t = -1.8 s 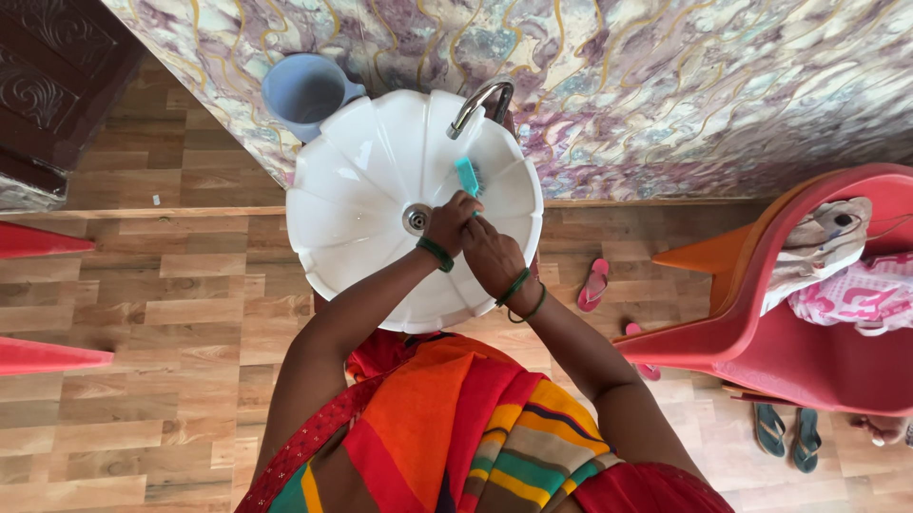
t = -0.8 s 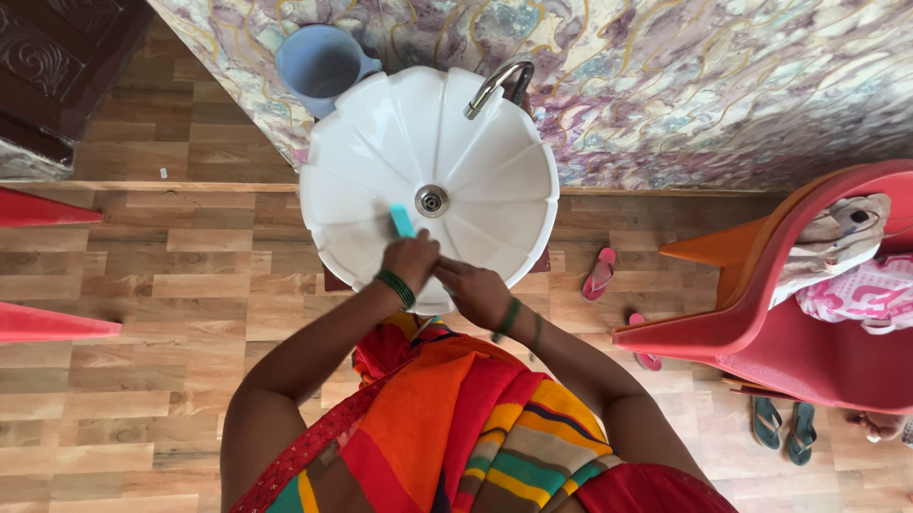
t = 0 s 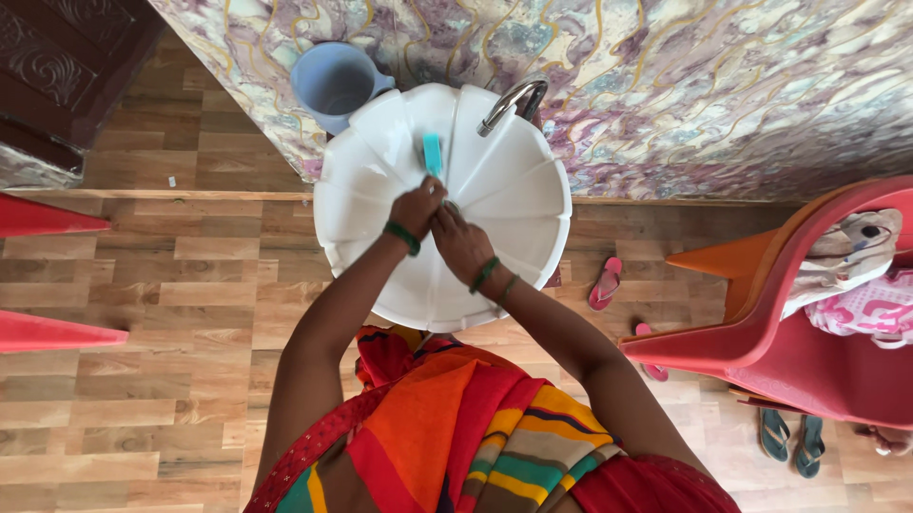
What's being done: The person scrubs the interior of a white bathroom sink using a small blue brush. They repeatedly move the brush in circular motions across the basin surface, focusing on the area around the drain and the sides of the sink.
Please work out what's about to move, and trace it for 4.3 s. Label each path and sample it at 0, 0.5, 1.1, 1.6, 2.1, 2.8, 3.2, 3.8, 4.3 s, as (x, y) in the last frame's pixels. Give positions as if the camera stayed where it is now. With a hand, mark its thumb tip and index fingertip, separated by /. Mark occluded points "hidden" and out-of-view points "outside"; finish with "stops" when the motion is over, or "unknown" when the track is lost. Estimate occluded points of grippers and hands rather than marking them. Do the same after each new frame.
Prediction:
small turquoise scrub brush: (434, 160) (435, 214) (451, 213) (476, 172) (473, 179) (475, 171) (430, 238) (398, 242) (408, 241)
left hand: (439, 202)/(444, 195) (443, 249)/(443, 245) (460, 246)/(463, 239) (479, 212)/(486, 204) (479, 221)/(485, 213) (484, 209)/(488, 202) (453, 272)/(449, 267) (437, 279)/(430, 270) (451, 279)/(440, 268)
right hand: (445, 235)/(439, 218) (456, 281)/(441, 269) (464, 274)/(460, 270) (484, 240)/(476, 228) (486, 247)/(478, 235) (489, 235)/(478, 228) (476, 297)/(453, 283) (460, 293)/(437, 286) (465, 289)/(444, 287)

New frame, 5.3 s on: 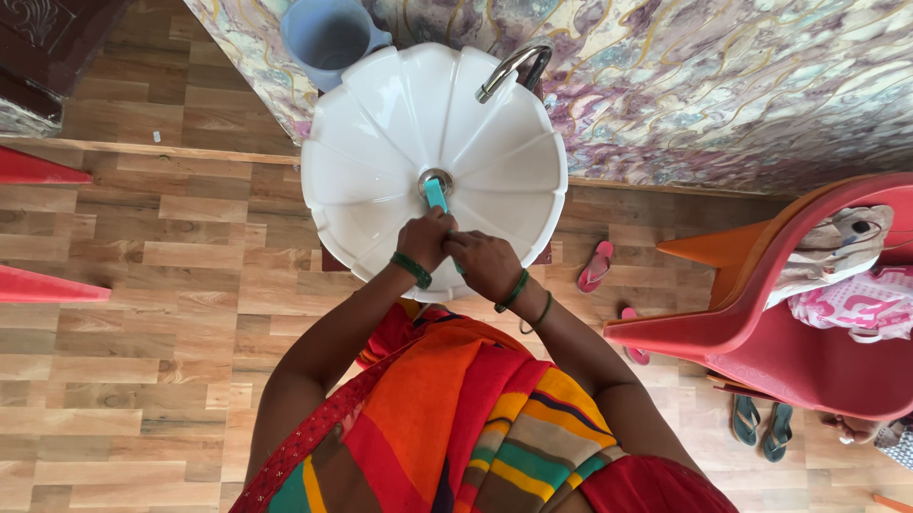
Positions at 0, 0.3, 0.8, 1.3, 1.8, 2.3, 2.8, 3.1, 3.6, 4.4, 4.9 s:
small turquoise scrub brush: (435, 198) (472, 226) (488, 213) (483, 187) (483, 171) (492, 188) (478, 226) (466, 202) (440, 199) (409, 227) (392, 176)
left hand: (454, 236)/(452, 232) (481, 263)/(482, 254) (490, 238)/(485, 233) (487, 221)/(489, 213) (488, 205)/(490, 198) (493, 222)/(495, 215) (482, 257)/(482, 251) (473, 236)/(472, 234) (455, 235)/(454, 233) (443, 267)/(436, 264) (410, 222)/(410, 219)
right hand: (461, 257)/(450, 250) (456, 292)/(477, 276) (453, 249)/(472, 255) (457, 234)/(472, 235) (461, 221)/(477, 225) (468, 229)/(482, 235) (462, 266)/(477, 269) (458, 247)/(469, 249) (442, 250)/(452, 251) (446, 286)/(450, 272) (431, 253)/(418, 231)

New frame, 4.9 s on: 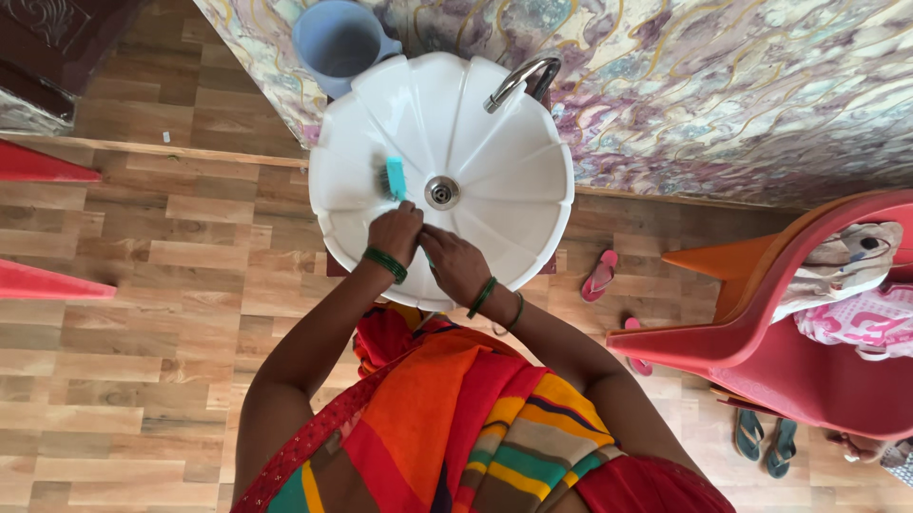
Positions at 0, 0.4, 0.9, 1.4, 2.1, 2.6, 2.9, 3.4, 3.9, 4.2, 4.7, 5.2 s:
small turquoise scrub brush: (397, 182) (405, 142) (440, 115) (463, 139) (490, 143) (500, 222) (489, 179) (468, 208) (443, 241) (438, 207) (411, 209) (393, 219)
left hand: (414, 228)/(413, 225) (423, 187)/(424, 177) (447, 171)/(452, 157) (463, 189)/(473, 176) (485, 195)/(497, 182) (491, 257)/(503, 250) (486, 222)/(495, 211) (472, 243)/(480, 238) (469, 284)/(459, 274) (456, 245)/(452, 240) (437, 247)/(432, 241) (424, 262)/(418, 252)
right hand: (434, 260)/(421, 238) (442, 220)/(428, 201) (454, 202)/(448, 179) (470, 216)/(463, 193) (489, 223)/(484, 202) (495, 290)/(488, 273) (488, 249)/(481, 232) (482, 275)/(471, 264) (486, 301)/(465, 292) (465, 269)/(449, 255) (455, 279)/(434, 261) (446, 283)/(423, 260)

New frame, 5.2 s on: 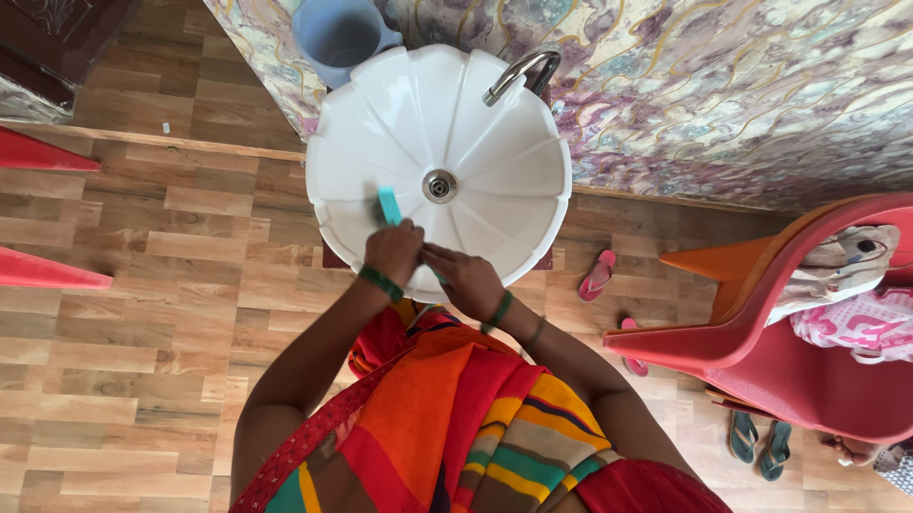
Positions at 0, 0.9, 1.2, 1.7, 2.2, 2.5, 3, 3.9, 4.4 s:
small turquoise scrub brush: (391, 209) (383, 159) (386, 171) (393, 202) (393, 186) (399, 211) (428, 235) (443, 186) (489, 191)
left hand: (421, 254)/(416, 243) (402, 206)/(403, 204) (405, 216)/(405, 215) (415, 246)/(413, 240) (415, 228)/(415, 224) (427, 250)/(423, 245) (452, 279)/(446, 271) (454, 230)/(457, 223) (491, 228)/(497, 220)
right hand: (443, 276)/(421, 252) (420, 247)/(407, 216) (422, 259)/(408, 229) (438, 276)/(421, 252) (435, 261)/(417, 237) (451, 276)/(428, 261) (469, 300)/(454, 289) (453, 265)/(451, 243) (467, 257)/(487, 245)

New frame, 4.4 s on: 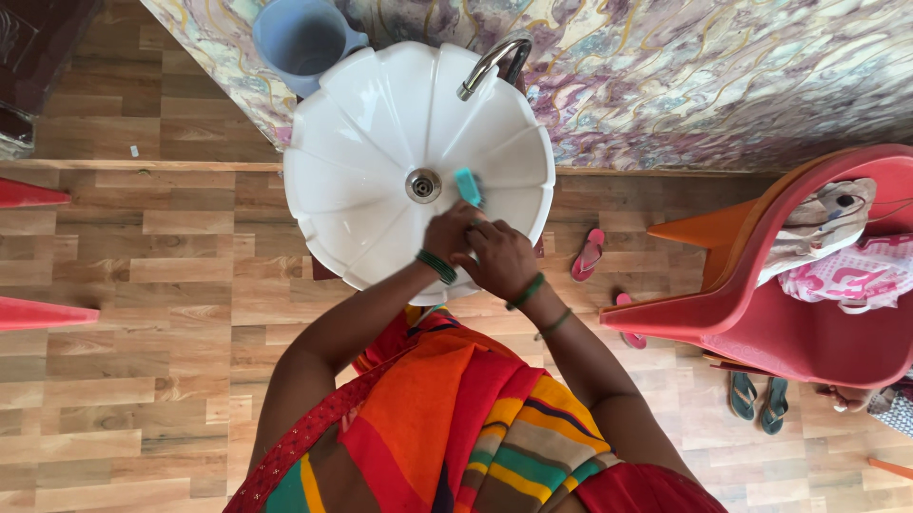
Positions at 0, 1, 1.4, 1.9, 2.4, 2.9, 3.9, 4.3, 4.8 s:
small turquoise scrub brush: (468, 190) (446, 165) (441, 115) (411, 100) (394, 154) (373, 173) (377, 193) (393, 205) (426, 246)
left hand: (475, 225)/(480, 217) (438, 214)/(450, 203) (442, 168)/(451, 157) (421, 151)/(426, 141) (401, 199)/(405, 193) (392, 221)/(393, 215) (395, 233)/(396, 233) (410, 242)/(414, 240) (450, 291)/(446, 284)
right hand: (453, 259)/(471, 244) (445, 241)/(438, 224) (451, 196)/(442, 179) (427, 183)/(421, 170) (415, 227)/(404, 213) (414, 253)/(396, 234) (410, 264)/(395, 246) (426, 272)/(410, 258) (468, 305)/(448, 299)

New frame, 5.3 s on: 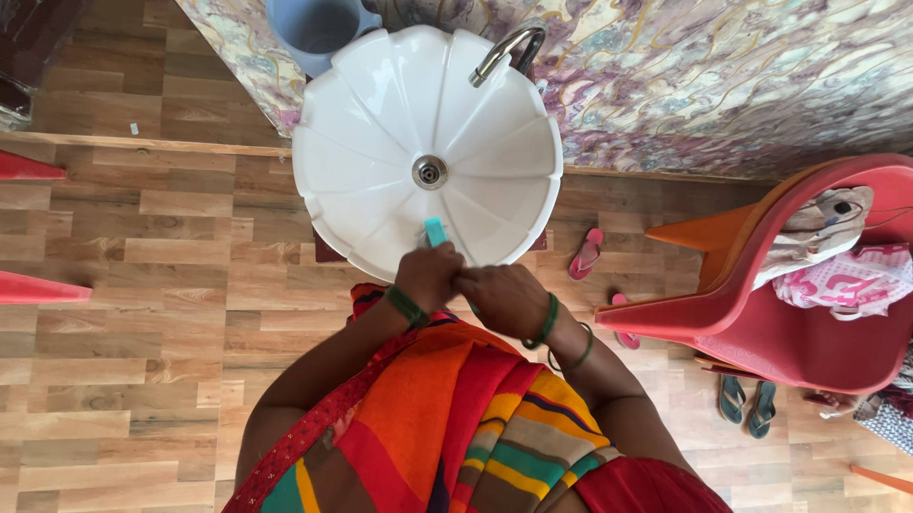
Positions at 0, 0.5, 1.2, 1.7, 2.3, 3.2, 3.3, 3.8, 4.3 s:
small turquoise scrub brush: (435, 234) (439, 201) (497, 205) (491, 137) (451, 158) (430, 87) (426, 104) (426, 182) (420, 235)
left hand: (459, 277)/(453, 273) (456, 240)/(458, 235) (501, 244)/(503, 239) (490, 179)/(497, 171) (455, 200)/(462, 192) (436, 141)/(440, 131) (435, 155)/(438, 148) (436, 226)/(440, 220) (442, 281)/(438, 275)
right hand: (480, 295)/(462, 289) (466, 266)/(456, 260) (502, 267)/(498, 264) (488, 205)/(484, 192) (464, 225)/(456, 212) (444, 172)/(435, 157) (443, 186)/(434, 172) (444, 250)/(436, 242) (464, 300)/(446, 296)

